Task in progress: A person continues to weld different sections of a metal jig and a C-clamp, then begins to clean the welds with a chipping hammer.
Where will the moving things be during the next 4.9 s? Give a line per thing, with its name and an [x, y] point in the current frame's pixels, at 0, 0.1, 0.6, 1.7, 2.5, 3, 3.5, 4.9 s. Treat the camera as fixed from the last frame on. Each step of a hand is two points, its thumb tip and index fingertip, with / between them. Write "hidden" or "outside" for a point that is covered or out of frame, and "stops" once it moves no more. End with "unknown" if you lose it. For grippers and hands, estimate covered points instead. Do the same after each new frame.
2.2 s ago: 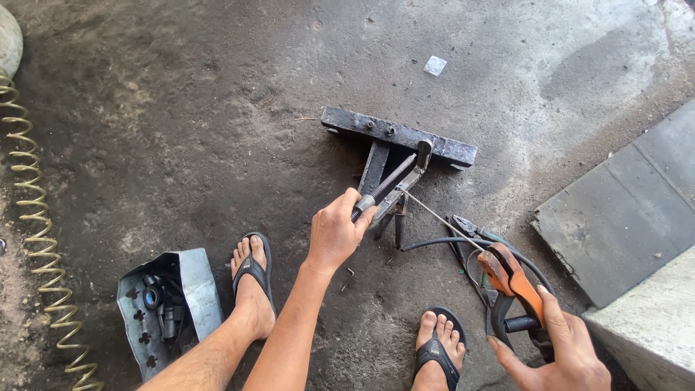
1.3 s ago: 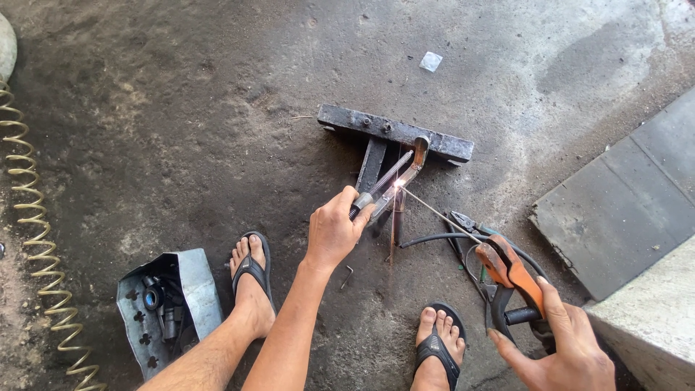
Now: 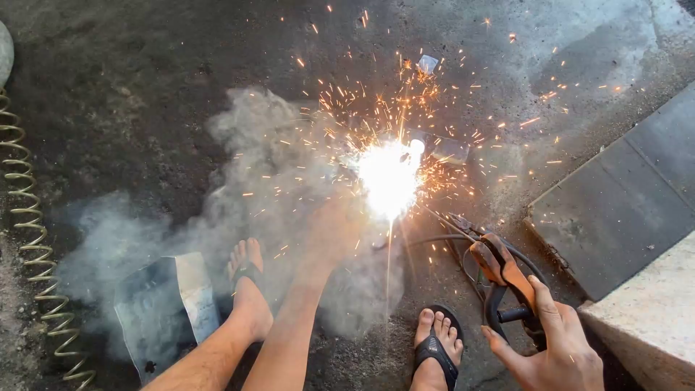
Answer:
orange and black electrode holder with welding rod: [514, 279] [514, 279] [512, 278] [515, 282] [512, 279] [512, 279] [522, 280] [489, 280]
metal C-clamp: hidden hidden hidden [393, 187] hidden hidden [392, 186] [372, 195]
left hand: [367, 215]/[359, 216] [358, 221]/[356, 219] [353, 214]/[354, 209] [372, 208]/[354, 208] [369, 204]/[356, 213] [363, 208]/[357, 220] [371, 205]/[354, 204] [329, 181]/[327, 181]
right hand: [488, 333]/[533, 273] [487, 334]/[533, 273] [489, 333]/[534, 271] [490, 335]/[541, 278] [489, 332]/[536, 273] [489, 334]/[536, 273] [493, 330]/[546, 274] [466, 322]/[508, 275]

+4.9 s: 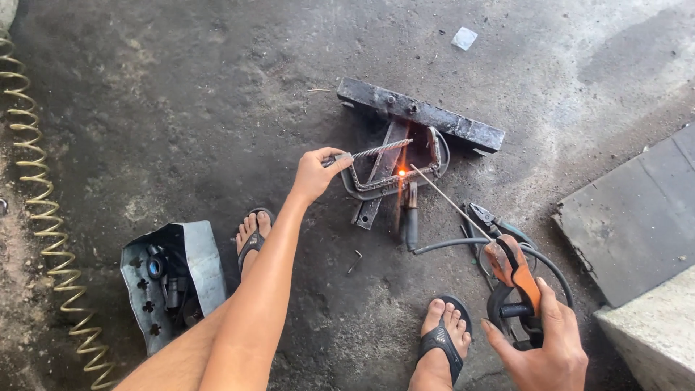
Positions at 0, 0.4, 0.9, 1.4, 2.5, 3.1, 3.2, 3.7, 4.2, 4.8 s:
orange and black electrode holder with welding rod: [519, 280] [506, 292] [497, 289] [492, 283] [489, 280] [489, 280] [488, 280] [496, 281] [493, 280] [489, 278]
left hand: [351, 159]/[349, 159] [329, 177]/[322, 177] [475, 341]/[475, 344] [473, 336]/[470, 339] [468, 328]/[471, 344] [468, 329]/[464, 349] [468, 329]/[460, 350] [475, 331]/[471, 344] [473, 328]/[471, 339] [469, 327]/[468, 341]
right hand: [488, 321]/[542, 278] [479, 325]/[528, 292] [472, 326]/[521, 291] [469, 323]/[518, 286] [465, 324]/[512, 282] [463, 325]/[512, 280] [464, 328]/[513, 280] [468, 325]/[520, 281] [464, 323]/[516, 280] [462, 324]/[512, 277]

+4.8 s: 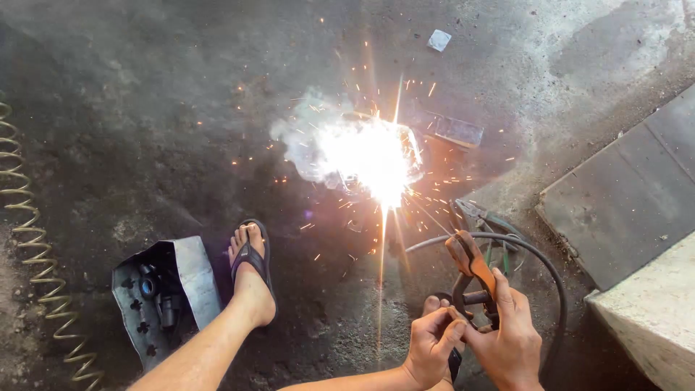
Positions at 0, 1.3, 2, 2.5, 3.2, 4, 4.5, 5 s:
left hand: [460, 321]/[460, 334] [462, 319]/[462, 334] [460, 317]/[459, 335] [457, 319]/[459, 330] [453, 316]/[464, 315] [453, 314]/[456, 330] stops

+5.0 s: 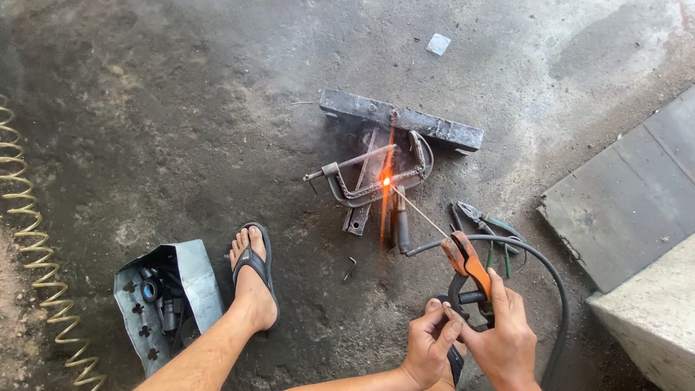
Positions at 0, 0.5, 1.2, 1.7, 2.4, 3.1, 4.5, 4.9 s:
orange and black electrode holder with welding rod: [472, 270] [494, 268] [624, 233] [608, 242] stops
green-handled metal scissors: [498, 249] [498, 249] [498, 249] [498, 249] [467, 270] [394, 179] [402, 175] [376, 210]
left hand: [457, 318]/[461, 329] [470, 323]/[475, 321] [436, 221]/[441, 224] [306, 262]/[308, 264] [276, 275]/[281, 282] [261, 271]/[267, 269] stops
right hand: [450, 314]/[495, 268] [469, 307]/[514, 267] [596, 255]/[652, 243] [480, 285]/[517, 274] [447, 270]/[464, 249] [382, 176]/[389, 163] [385, 173]/[394, 156] [368, 203]/[366, 193]

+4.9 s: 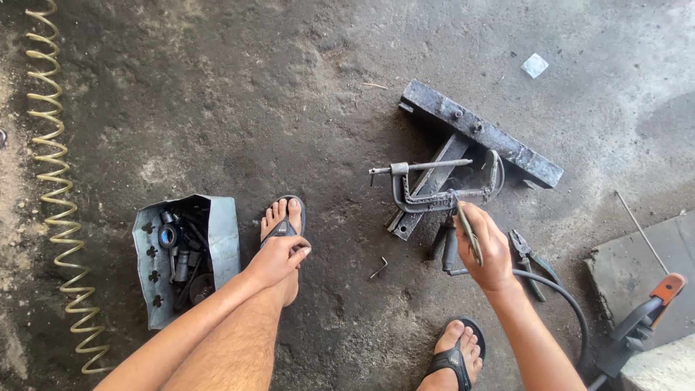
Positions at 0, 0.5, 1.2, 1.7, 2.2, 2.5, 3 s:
green-handled metal scissors: [467, 229] [468, 229] [487, 220] [492, 213] [501, 211] [511, 209] [506, 220]
left hand: [307, 250]/[312, 247] [305, 250]/[311, 247] [307, 251]/[313, 247] [310, 251]/[315, 247] [311, 251]/[316, 248] [312, 251]/[316, 247] [367, 194]/[370, 183]
right hand: [452, 217]/[456, 207] [454, 218]/[459, 210] [473, 213]/[475, 204] [480, 207]/[482, 203] [482, 202]/[477, 198] [493, 202]/[489, 197] [491, 212]/[497, 199]

